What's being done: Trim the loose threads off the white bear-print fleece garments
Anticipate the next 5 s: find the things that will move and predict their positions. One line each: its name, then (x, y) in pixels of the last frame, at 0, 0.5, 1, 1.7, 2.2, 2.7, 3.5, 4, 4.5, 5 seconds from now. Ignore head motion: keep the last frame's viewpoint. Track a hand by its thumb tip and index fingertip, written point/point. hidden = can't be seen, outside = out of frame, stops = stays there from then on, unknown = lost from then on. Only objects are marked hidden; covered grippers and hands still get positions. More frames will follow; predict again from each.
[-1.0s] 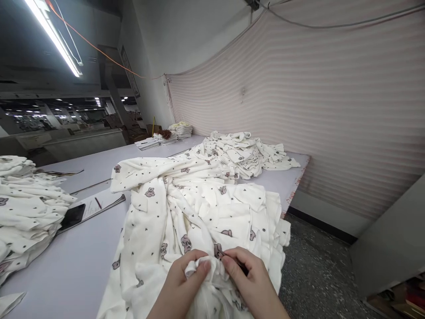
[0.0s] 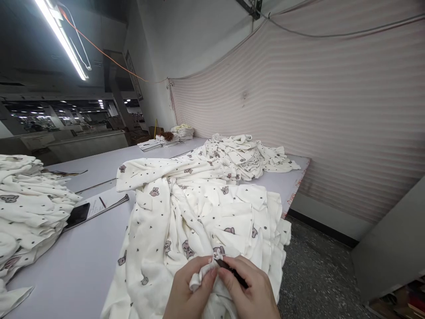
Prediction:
black thread snips: (233, 273) (239, 280) (246, 286) (245, 279) (261, 259) (275, 255) (270, 246) (257, 261) stops
white bear-print fleece garment: (198, 266) (202, 268) (206, 276) (205, 281) (157, 293) (142, 274) (180, 226) stops
white bear-print fleece garment: hidden hidden hidden hidden (224, 263) (223, 260) (227, 243) (227, 243) (229, 239) (229, 238)
left hand: (216, 267)/(219, 263) (213, 273)/(218, 262) (218, 272)/(222, 269) (213, 285)/(220, 285) (129, 234)/(129, 238) (121, 229)/(117, 235) (196, 222)/(193, 232) (231, 253)/(241, 256) stops
right hand: (223, 268)/(217, 263) (227, 279)/(221, 269) (236, 283)/(228, 271) (231, 281)/(226, 265) (253, 254)/(247, 247) (261, 249)/(253, 243) (258, 240)/(253, 239) (252, 258)/(248, 263) (251, 261)/(247, 255) (253, 257)/(247, 255)

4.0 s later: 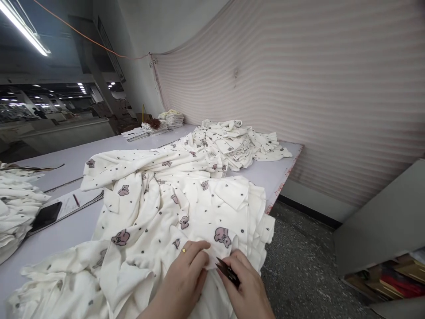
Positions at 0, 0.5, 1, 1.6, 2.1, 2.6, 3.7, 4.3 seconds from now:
black thread snips: (228, 272) (228, 272) (227, 273) (222, 251) (223, 247) (237, 253) (261, 213) (253, 231)
white bear-print fleece garment: (196, 253) (197, 249) (197, 249) (189, 247) (191, 243) (197, 241) (211, 218) (210, 219)
left hand: (199, 266)/(209, 269) (197, 266)/(205, 272) (199, 267)/(203, 273) (203, 252)/(201, 249) (208, 250)/(209, 244) (218, 244)/(215, 254) (227, 202)/(232, 203) (211, 226)/(220, 227)
right hand: (223, 269)/(219, 274) (220, 274)/(217, 266) (222, 271)/(216, 267) (214, 243)/(211, 253) (213, 244)/(209, 255) (226, 252)/(221, 246) (251, 206)/(250, 197) (239, 229)/(235, 226)

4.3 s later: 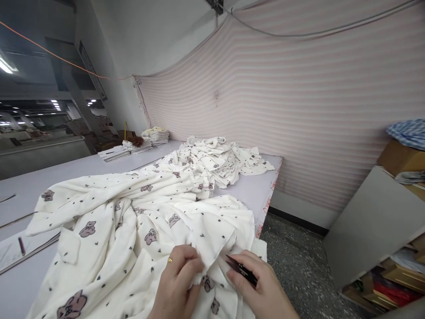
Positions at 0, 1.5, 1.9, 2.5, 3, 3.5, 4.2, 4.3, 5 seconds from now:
black thread snips: (242, 270) (219, 279) (226, 281) (220, 273) (223, 286) (244, 247) (249, 262) (249, 271) (234, 302)
white bear-print fleece garment: (193, 261) (169, 293) (168, 301) (168, 299) (174, 296) (184, 284) (196, 270) (197, 274) (185, 293)
left hand: (194, 272)/(204, 273) (193, 272)/(196, 274) (190, 270)/(194, 268) (194, 273)/(195, 278) (203, 282)/(208, 281) unknown
right hand: (227, 271)/(222, 266) (203, 277)/(202, 269) (206, 276)/(201, 268) (205, 271)/(204, 263) (205, 280)/(201, 287) (239, 241)/(240, 233) (240, 255)/(236, 258) (236, 259)/(233, 268) (215, 303)/(218, 318)

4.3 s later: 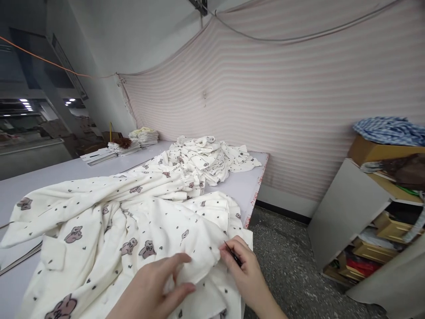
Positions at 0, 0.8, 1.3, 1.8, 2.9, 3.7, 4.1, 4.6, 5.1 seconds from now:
black thread snips: (234, 256) (221, 282) (218, 260) (205, 285) (217, 274) (221, 259) (198, 299) (230, 279) (209, 289)
white bear-print fleece garment: (186, 261) (175, 276) (174, 271) (167, 277) (167, 275) (75, 306) outside stops
white bear-print fleece garment: hidden hidden hidden hidden hidden (186, 273) (174, 282) (189, 260) (172, 278)
left hand: (192, 279)/(191, 264) (188, 280)/(198, 279) (188, 275)/(195, 271) (191, 278)/(192, 283) (195, 276)/(196, 271) unknown
right hand: (223, 246)/(221, 255) (204, 285)/(207, 297) (211, 259)/(207, 260) (201, 283)/(192, 277) (196, 276)/(195, 265) (211, 250)/(209, 255) (192, 287)/(188, 293) (220, 269)/(222, 253) (198, 286)/(194, 291)

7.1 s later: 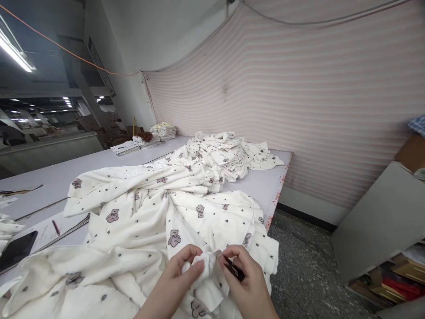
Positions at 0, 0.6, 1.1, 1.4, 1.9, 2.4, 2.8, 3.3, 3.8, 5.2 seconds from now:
black thread snips: (234, 269) (234, 268) (237, 268) (261, 248) (258, 234) (242, 241) (258, 265) (248, 274) (242, 275) (238, 253)
white bear-print fleece garment: (198, 261) (199, 259) (202, 257) (188, 249) (210, 248) (203, 255) (206, 253) (207, 253) (203, 251) (203, 252)
left hand: (204, 259)/(202, 258) (212, 257)/(214, 258) (222, 260)/(223, 267) (188, 217)/(188, 218) (221, 234)/(221, 237) (208, 260)/(210, 228) (222, 256)/(230, 262) (214, 258)/(224, 264) (213, 259)/(223, 264) (220, 243)/(221, 249)
right hand: (220, 261)/(218, 257) (221, 263)/(216, 257) (223, 261)/(216, 266) (251, 247)/(247, 234) (250, 228)/(251, 220) (233, 235)/(225, 237) (252, 261)/(250, 259) (239, 271)/(232, 264) (237, 272)/(230, 267) (226, 251)/(225, 251)

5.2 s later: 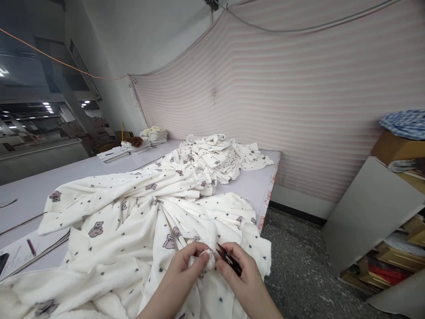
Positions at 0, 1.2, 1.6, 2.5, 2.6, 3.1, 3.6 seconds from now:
black thread snips: (229, 260) (249, 242) (254, 240) (235, 256) (230, 257) (225, 284) (220, 298)
white bear-print fleece garment: (193, 261) (173, 249) (195, 254) (199, 264) (191, 269) (178, 272) (177, 276)
left hand: (210, 250)/(212, 257) (150, 195)/(155, 203) (230, 252)/(229, 246) (196, 234)/(195, 241) (177, 238)/(173, 250) (179, 292)/(180, 299) (176, 297)/(184, 307)
right hand: (217, 258)/(216, 258) (243, 236)/(239, 229) (248, 233)/(242, 232) (228, 255)/(223, 252) (224, 256)/(218, 253) (214, 288)/(208, 277) (206, 298)/(203, 310)

